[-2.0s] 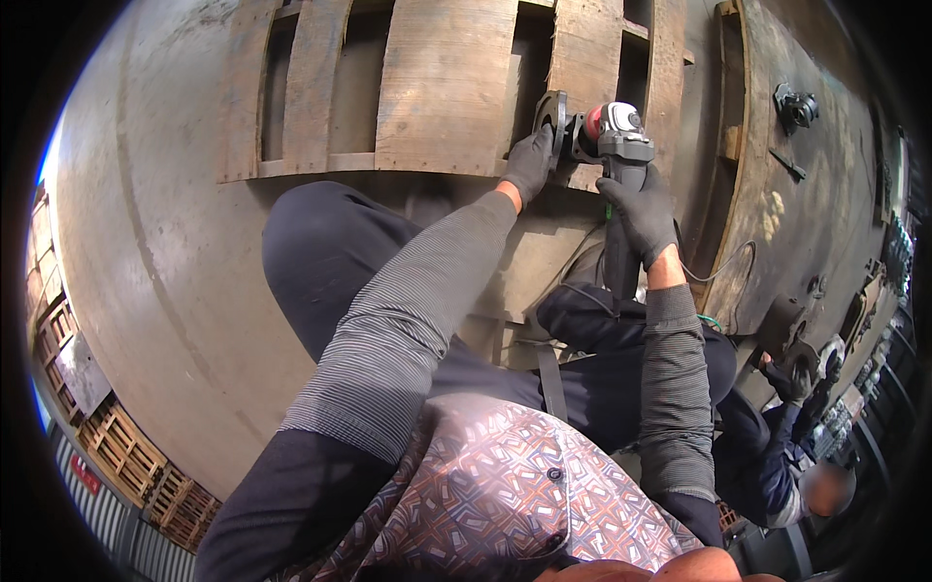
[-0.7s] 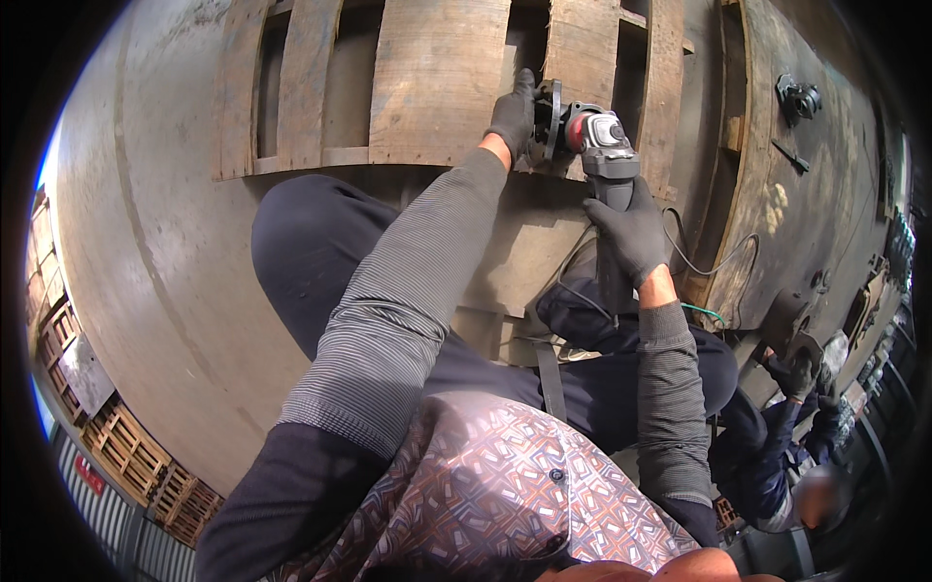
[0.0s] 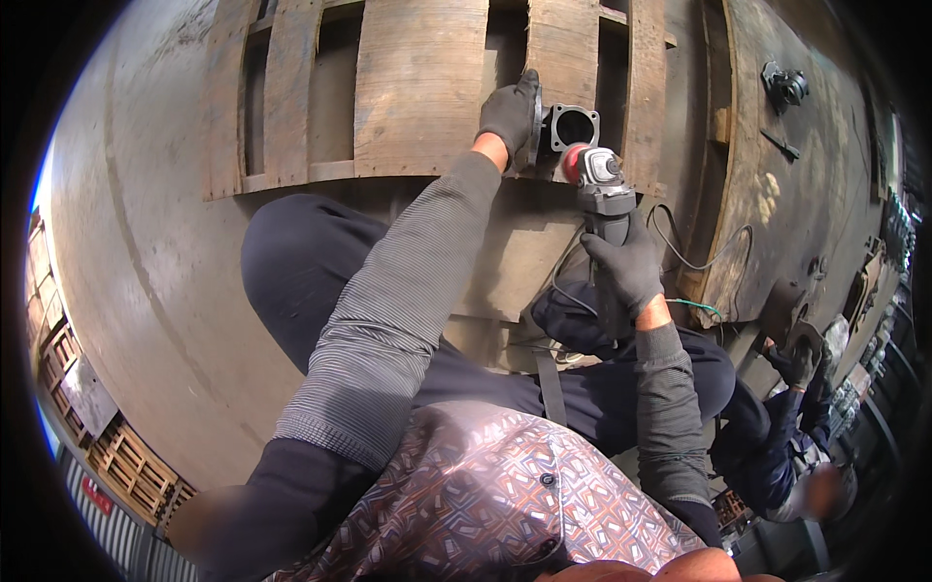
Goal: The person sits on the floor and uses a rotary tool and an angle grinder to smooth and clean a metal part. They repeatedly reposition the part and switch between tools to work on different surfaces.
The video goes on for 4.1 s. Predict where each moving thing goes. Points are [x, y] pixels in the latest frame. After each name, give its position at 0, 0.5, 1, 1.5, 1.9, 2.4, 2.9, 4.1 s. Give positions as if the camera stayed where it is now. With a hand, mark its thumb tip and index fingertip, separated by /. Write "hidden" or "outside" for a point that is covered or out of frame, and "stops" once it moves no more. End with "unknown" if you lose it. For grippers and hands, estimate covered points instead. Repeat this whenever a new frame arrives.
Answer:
angle grinder with red cup brush: [607, 226] [620, 206] [620, 185] [607, 181] [603, 182] [602, 200] [602, 190] [613, 210]
dark cast metal housing: [564, 131] [559, 132] [559, 133] [550, 129] [544, 128] [540, 130] [541, 129] [550, 129]
left hand: [533, 73]/[525, 100] [538, 85]/[528, 96] [539, 89]/[531, 91] [533, 98]/[528, 99] [522, 82]/[520, 107] [512, 68]/[516, 103] stops
right hand: [588, 235]/[609, 211] [595, 209]/[617, 187] [599, 183]/[619, 168] [586, 183]/[607, 164] [587, 180]/[607, 161] [581, 207]/[604, 182] [583, 193]/[604, 176] [592, 214]/[615, 190]

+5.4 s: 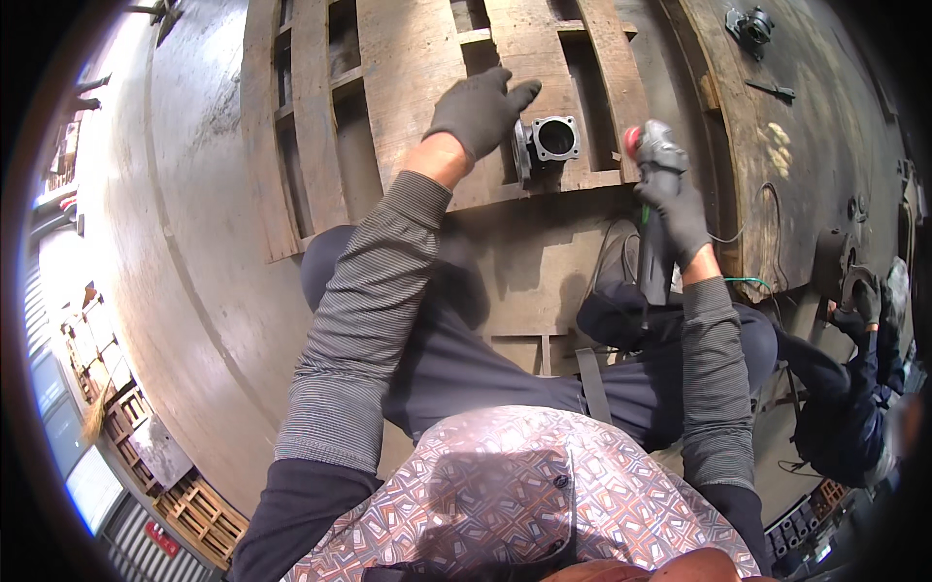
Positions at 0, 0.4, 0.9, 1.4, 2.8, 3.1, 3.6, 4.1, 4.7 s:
angle grinder with red cup brush: [660, 204] [754, 151] [737, 150] [727, 150] [703, 151] [693, 151] [686, 149] [681, 141] [668, 144]
dark cast metal housing: [546, 147] [554, 143] [538, 142] [514, 136] [546, 136] [558, 147] [556, 143] [546, 140] [549, 131]
left hand: [535, 88]/[506, 85] [551, 149]/[543, 135] [579, 162]/[552, 163] [513, 133]/[513, 141] [539, 140]/[539, 140] [542, 140]/[536, 134] [546, 130]/[536, 120] [533, 148]/[522, 156] [594, 146]/[524, 134]
right hand: [640, 187]/[656, 177] [780, 110]/[744, 105] [757, 106]/[730, 101] [749, 104]/[725, 98] [699, 119]/[693, 118] [685, 119]/[684, 124] [676, 123]/[676, 126] [667, 118]/[670, 121] [652, 125]/[656, 125]

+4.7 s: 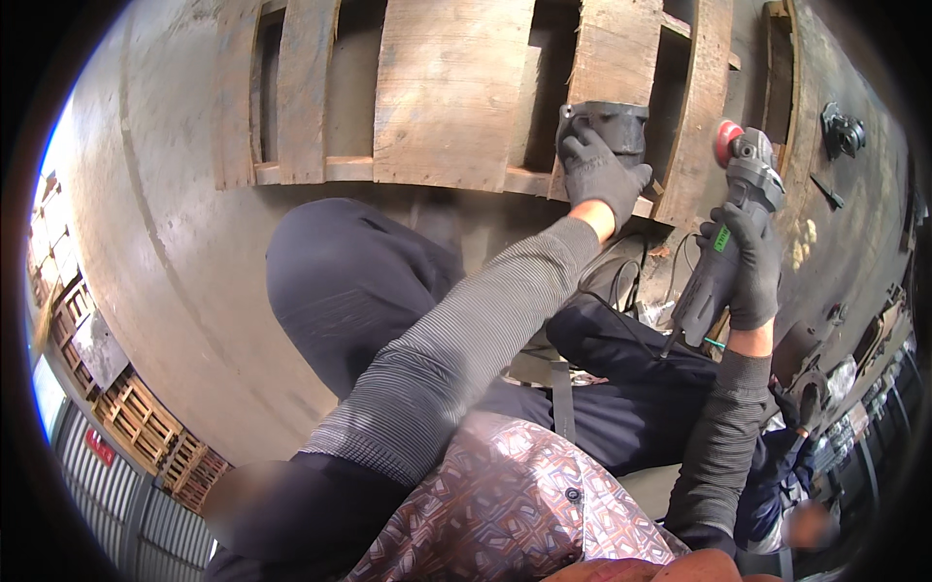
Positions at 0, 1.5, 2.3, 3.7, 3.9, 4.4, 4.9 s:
angle grinder with red cup brush: [731, 236] [683, 192] [677, 190] [675, 281] [662, 278] [648, 271] [682, 297]
dark cast metal housing: [606, 138] [602, 149] [600, 149] [640, 172] stops
left hand: [644, 174]/[571, 123] [567, 148]/[596, 113] [569, 153]/[594, 114] [617, 189]/[659, 117] [604, 189]/[654, 124] [593, 181]/[648, 124] [594, 177]/[648, 129]
right hand: [729, 211]/[728, 205] [667, 199]/[680, 170] [670, 204]/[679, 172] [664, 281]/[675, 262] [652, 284]/[662, 262] [638, 276]/[651, 255] [683, 286]/[681, 277]

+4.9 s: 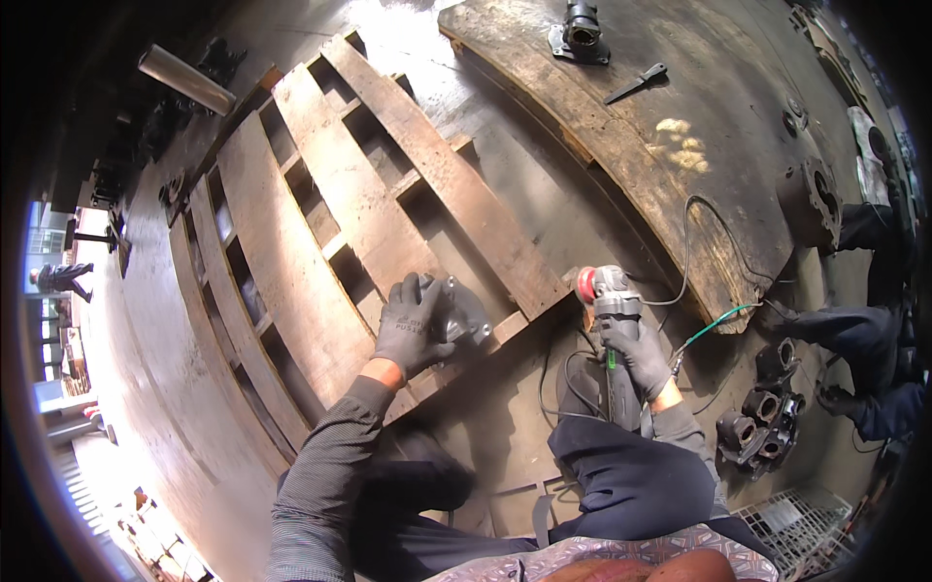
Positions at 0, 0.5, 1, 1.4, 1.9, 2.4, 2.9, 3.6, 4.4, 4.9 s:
angle grinder with red cup brush: [620, 342] [645, 347] [648, 352] [661, 327] [629, 298] [560, 305] [545, 265] [524, 258] [533, 280] [533, 280]
dark cast metal housing: [454, 316] [495, 208] [557, 76] stops
left hand: [446, 348]/[440, 282] [513, 190]/[501, 150] [544, 71]/[531, 49] [506, 334]/[495, 308] [579, 361]/[560, 333] [572, 358]/[559, 329] [508, 384]/[480, 347] [479, 391]/[474, 349] [475, 356]/[470, 329] [453, 359]/[448, 332]
right hand: [606, 336]/[606, 328] [636, 337]/[634, 335] [644, 344]/[642, 337] [659, 303]/[653, 298] [649, 272]/[619, 268] [573, 292]/[557, 287] [543, 304]/[568, 272] [522, 300]/[548, 267] [606, 367]/[626, 342] [739, 433]/[740, 440]

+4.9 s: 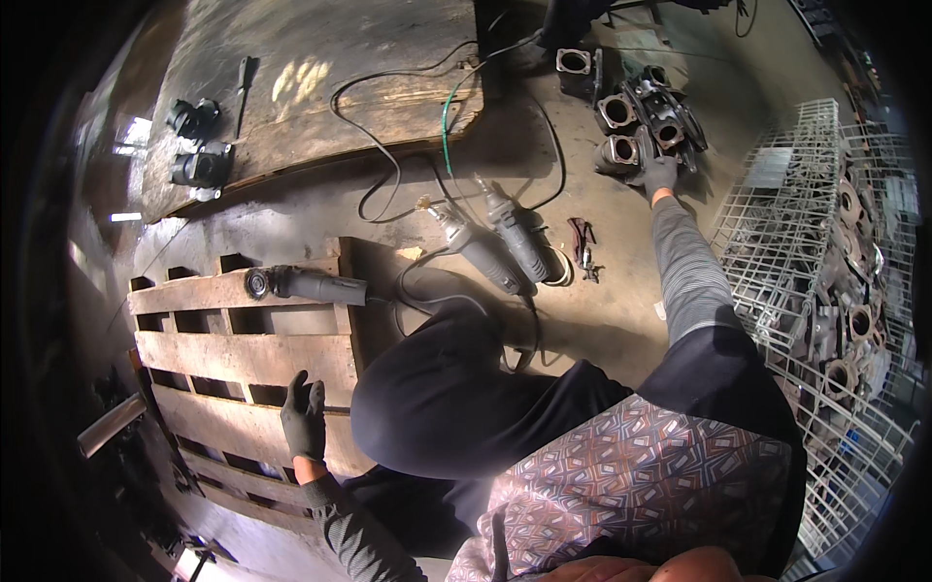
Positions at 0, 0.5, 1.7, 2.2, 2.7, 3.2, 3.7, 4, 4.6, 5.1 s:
cast metal housing with shiny flange: [623, 156] [607, 175] [319, 427] [352, 414] [347, 413] [353, 406] [341, 411] [343, 410] [346, 416] [337, 414]
left hand: [317, 384]/[305, 372] [338, 395]/[319, 382] [318, 434]/[331, 420] [362, 427]/[362, 417] [364, 425]/[372, 419] [370, 420]/[378, 415] [355, 425]/[361, 416] [362, 422]/[364, 413] [364, 429]/[365, 414] [347, 424]/[351, 416]
right hand: [641, 152]/[653, 154] [626, 165]/[625, 162] [352, 404]/[331, 417] [348, 384]/[329, 368] [340, 389]/[322, 372] [346, 377]/[335, 367] [342, 379]/[342, 371] [349, 381]/[349, 374] [354, 382]/[353, 372] [341, 385]/[342, 375]

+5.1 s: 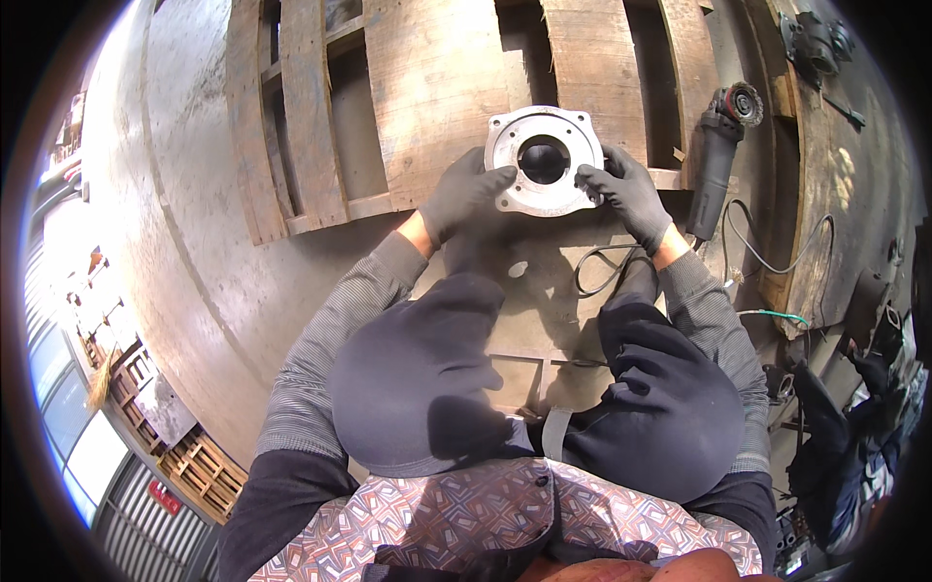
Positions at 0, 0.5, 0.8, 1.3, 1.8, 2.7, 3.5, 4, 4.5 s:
cast metal housing with shiny flange: [543, 162] [539, 126] stops
straight rotary tool with wire brush: hidden hidden hidden hidden hidden [683, 303] [719, 224] [656, 178] [655, 160]
left hand: [516, 168]/[511, 162] [509, 132]/[505, 123] [512, 130]/[507, 125] [512, 134]/[510, 127] [453, 134]/[452, 116] [691, 374]/[699, 264] [625, 93]/[685, 81] [598, 129]/[650, 133] [611, 115]/[674, 127]
right hand: [583, 169]/[582, 159] [577, 134]/[575, 118] [578, 130]/[577, 110] [582, 134]/[580, 121] [693, 195]/[687, 176] [662, 306]/[669, 309] [767, 387]/[849, 412] [702, 221]/[723, 184] [671, 201]/[725, 145]

